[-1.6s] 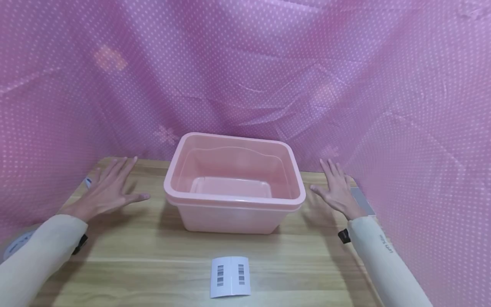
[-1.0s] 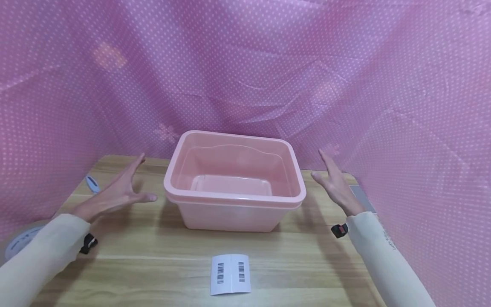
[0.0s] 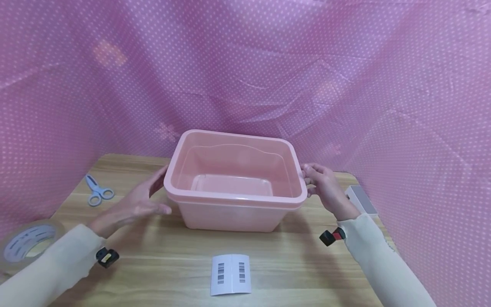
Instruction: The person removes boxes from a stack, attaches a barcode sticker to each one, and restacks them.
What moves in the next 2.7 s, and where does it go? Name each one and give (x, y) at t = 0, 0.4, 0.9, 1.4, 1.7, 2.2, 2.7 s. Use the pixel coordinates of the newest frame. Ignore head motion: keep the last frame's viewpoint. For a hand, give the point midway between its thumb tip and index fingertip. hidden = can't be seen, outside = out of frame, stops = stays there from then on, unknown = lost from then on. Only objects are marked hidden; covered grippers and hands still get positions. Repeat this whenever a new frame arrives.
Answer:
pink plastic bin: (234, 175) (235, 175) (228, 171) (224, 167) (224, 165) (221, 160) (219, 154)
pink plastic bin: (232, 215) (233, 215) (227, 212) (223, 209) (222, 209) (220, 205) (218, 203)
right hand: (297, 168) (292, 172) (280, 168) (278, 167) (277, 165) (276, 160) (277, 151)

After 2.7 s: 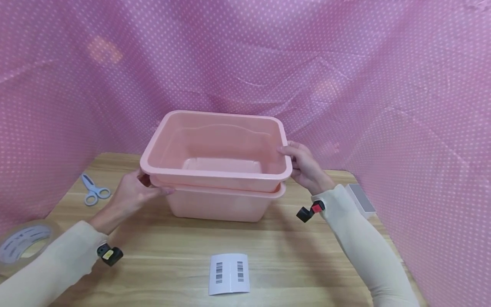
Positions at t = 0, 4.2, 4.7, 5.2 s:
pink plastic bin: (217, 153) hidden hidden (307, 172)
pink plastic bin: (216, 202) (187, 167) stops
left hand: (165, 176) (126, 163) stops

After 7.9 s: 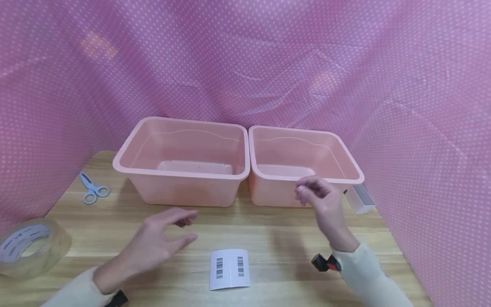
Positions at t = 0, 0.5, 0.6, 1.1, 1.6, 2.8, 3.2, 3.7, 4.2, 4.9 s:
white sticker backing sheet: (230, 269) (230, 269) (230, 269) (230, 269) (233, 272) (232, 238) (231, 241) (231, 241) (229, 243) (223, 238)
white barcode sticker: (241, 267) (241, 267) (241, 267) (240, 268) (244, 272) (244, 239) (243, 241) (243, 243) (242, 245) (237, 240)
left hand: (194, 223) (217, 240) (219, 243) (222, 259) (222, 260) (233, 223) (235, 225) (236, 225) (236, 225) (229, 222)
right hand: (294, 187) (246, 225) (241, 232) (233, 252) (236, 256) (237, 221) (236, 223) (237, 224) (238, 226) (233, 224)

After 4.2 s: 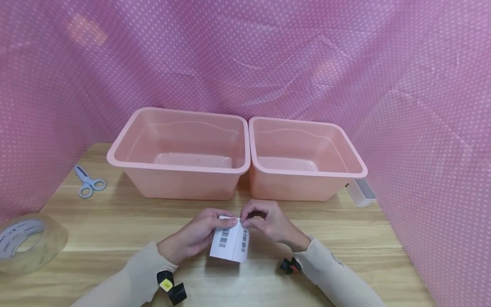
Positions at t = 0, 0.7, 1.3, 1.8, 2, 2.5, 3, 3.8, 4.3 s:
white sticker backing sheet: (229, 240) (224, 235) (223, 234) (223, 232) (224, 231) (226, 229) (225, 237) (222, 244) (223, 249)
white barcode sticker: (242, 241) (237, 235) (237, 235) (237, 236) (239, 236) (242, 233) (255, 236) (248, 211) (244, 211)
left hand: (236, 221) (229, 218) (226, 217) (224, 218) (224, 218) (223, 218) (223, 220) (220, 230) (222, 211)
right hand: (238, 222) (234, 221) (238, 221) (243, 225) (247, 226) (253, 225) (261, 218) (261, 203) (256, 204)

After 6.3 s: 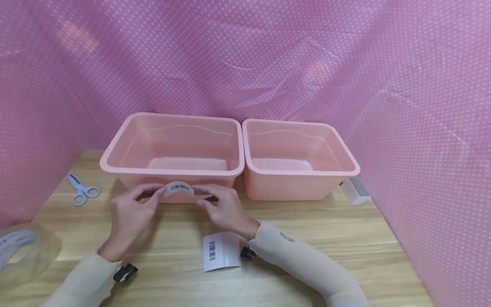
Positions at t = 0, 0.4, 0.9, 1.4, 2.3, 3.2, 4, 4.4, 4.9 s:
left hand: (160, 189) (161, 187) (161, 187) (161, 188) (159, 186) (169, 192) (174, 192) stops

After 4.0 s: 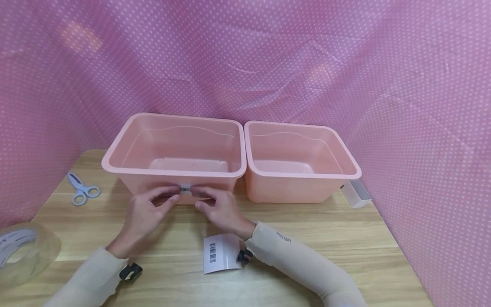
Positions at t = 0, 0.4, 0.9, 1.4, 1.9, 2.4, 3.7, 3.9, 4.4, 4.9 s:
white sticker backing sheet: (222, 253) (222, 253) (222, 253) (222, 253) (222, 253) (222, 253) (234, 239) (235, 233) stops
left hand: (175, 193) (178, 194) (178, 192) (175, 190) (182, 197) (208, 227) (224, 230) (224, 224) stops
right hand: (189, 196) (191, 197) (196, 194) (192, 195) (197, 199) (213, 218) (231, 221) (233, 214) (230, 217) (229, 218)

